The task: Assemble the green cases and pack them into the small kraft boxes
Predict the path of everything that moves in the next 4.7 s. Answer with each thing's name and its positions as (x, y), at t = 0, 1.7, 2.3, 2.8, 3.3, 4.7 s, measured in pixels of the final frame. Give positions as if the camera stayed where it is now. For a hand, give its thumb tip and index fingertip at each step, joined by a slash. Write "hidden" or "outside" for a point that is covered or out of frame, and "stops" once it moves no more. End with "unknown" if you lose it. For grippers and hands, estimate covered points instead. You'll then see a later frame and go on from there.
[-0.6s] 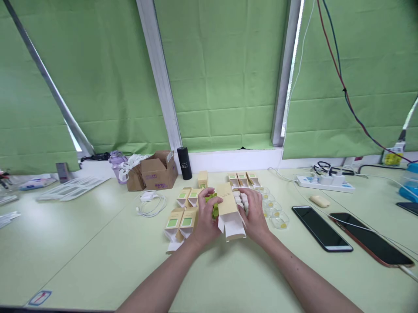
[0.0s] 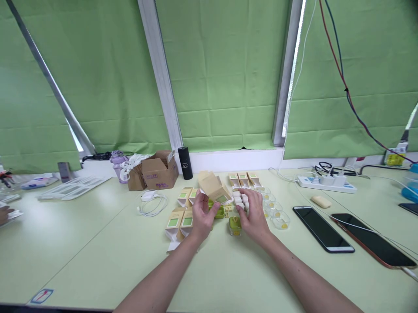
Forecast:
small kraft box: (214, 190) (229, 199) stops

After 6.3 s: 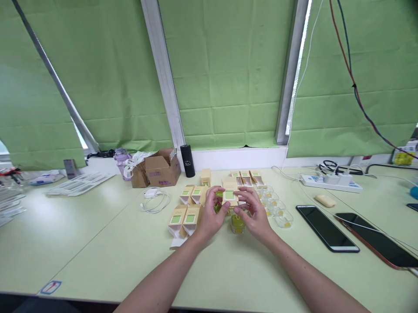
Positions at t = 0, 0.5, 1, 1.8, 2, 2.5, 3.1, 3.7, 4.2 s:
small kraft box: (230, 196) (230, 196) (230, 195) (230, 195) (230, 195) (229, 194) (230, 188) (221, 190) (219, 186)
left hand: (230, 200)/(225, 191) (231, 200)/(225, 192) (231, 200)/(225, 193) (232, 203)/(225, 193) (232, 203)/(226, 193) (231, 204)/(225, 192) (228, 200)/(223, 189) (226, 197)/(218, 191) (221, 193)/(214, 185)
right hand: (235, 206)/(234, 195) (236, 204)/(234, 195) (235, 204)/(234, 196) (236, 203)/(234, 197) (236, 203)/(234, 197) (236, 203)/(233, 194) (233, 208)/(229, 196) (235, 211)/(229, 196) (238, 225)/(236, 219)

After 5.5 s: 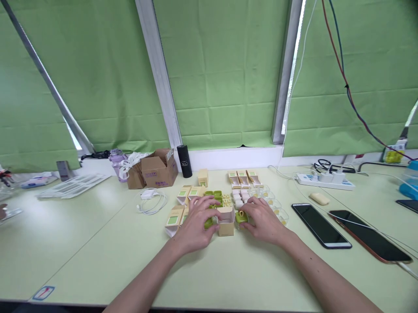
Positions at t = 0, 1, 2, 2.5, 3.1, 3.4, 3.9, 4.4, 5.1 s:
small kraft box: (226, 223) (230, 222) (233, 225) stops
green case with clear lid: (242, 217) (246, 203) (238, 204) (235, 211) (233, 216) (231, 217) (232, 218) stops
left hand: (216, 226)/(221, 222) (218, 217)/(226, 203) (220, 215)/(229, 200) stops
right hand: (244, 224)/(242, 217) (247, 208)/(246, 200) (241, 210)/(237, 198) (238, 216)/(234, 208) (237, 221)/(234, 216) (237, 220)/(234, 220) (235, 215)/(235, 218) (234, 216)/(234, 221) (244, 204)/(241, 204)

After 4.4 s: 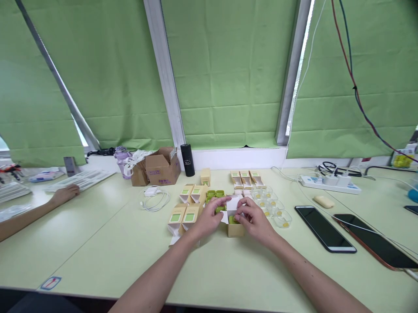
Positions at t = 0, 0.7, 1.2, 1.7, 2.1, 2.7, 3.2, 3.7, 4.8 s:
left hand: (222, 216)/(232, 199) (222, 213)/(231, 198) (230, 210)/(229, 200) (234, 210)/(230, 201) (234, 213)/(230, 201) (234, 214)/(230, 200) (233, 214)/(230, 201) (233, 213)/(226, 201) (230, 214)/(231, 211)
right hand: (236, 216)/(236, 221) (247, 204)/(244, 204) (248, 211)/(244, 200) (247, 212)/(244, 199) (246, 214)/(244, 199) (240, 212)/(242, 200) (237, 211)/(239, 202) (237, 212)/(238, 202) (242, 211)/(241, 211)

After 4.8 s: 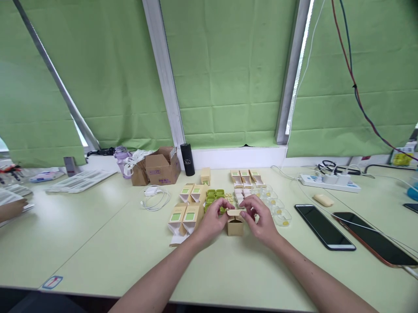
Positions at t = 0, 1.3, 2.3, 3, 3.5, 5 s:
left hand: (230, 213)/(231, 210) (227, 222)/(228, 223) (227, 224)/(227, 227) (221, 212)/(229, 208) (219, 214)/(228, 212) (234, 227)/(241, 214)
right hand: (242, 210)/(241, 210) (242, 221)/(242, 223) (244, 223)/(244, 227) (245, 225)/(241, 222) (247, 225)/(240, 211) (255, 214)/(244, 205)

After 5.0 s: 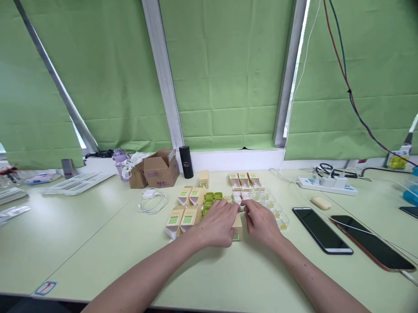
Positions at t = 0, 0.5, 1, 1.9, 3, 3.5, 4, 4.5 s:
small kraft box: (236, 228) (221, 180) (213, 178) stops
left hand: (232, 231)/(240, 217) (219, 181)/(225, 170) (217, 187)/(222, 178) (229, 193)/(223, 183) (227, 187)/(221, 175) (224, 171)/(226, 168) (207, 212)/(210, 213) (205, 226)/(205, 228)
right hand: (253, 217)/(242, 208) (250, 219)/(241, 210) (247, 219)/(239, 212) (244, 220)/(236, 212) (244, 221)/(236, 214) (242, 224)/(234, 216) (236, 232)/(228, 229) (233, 232)/(224, 221)

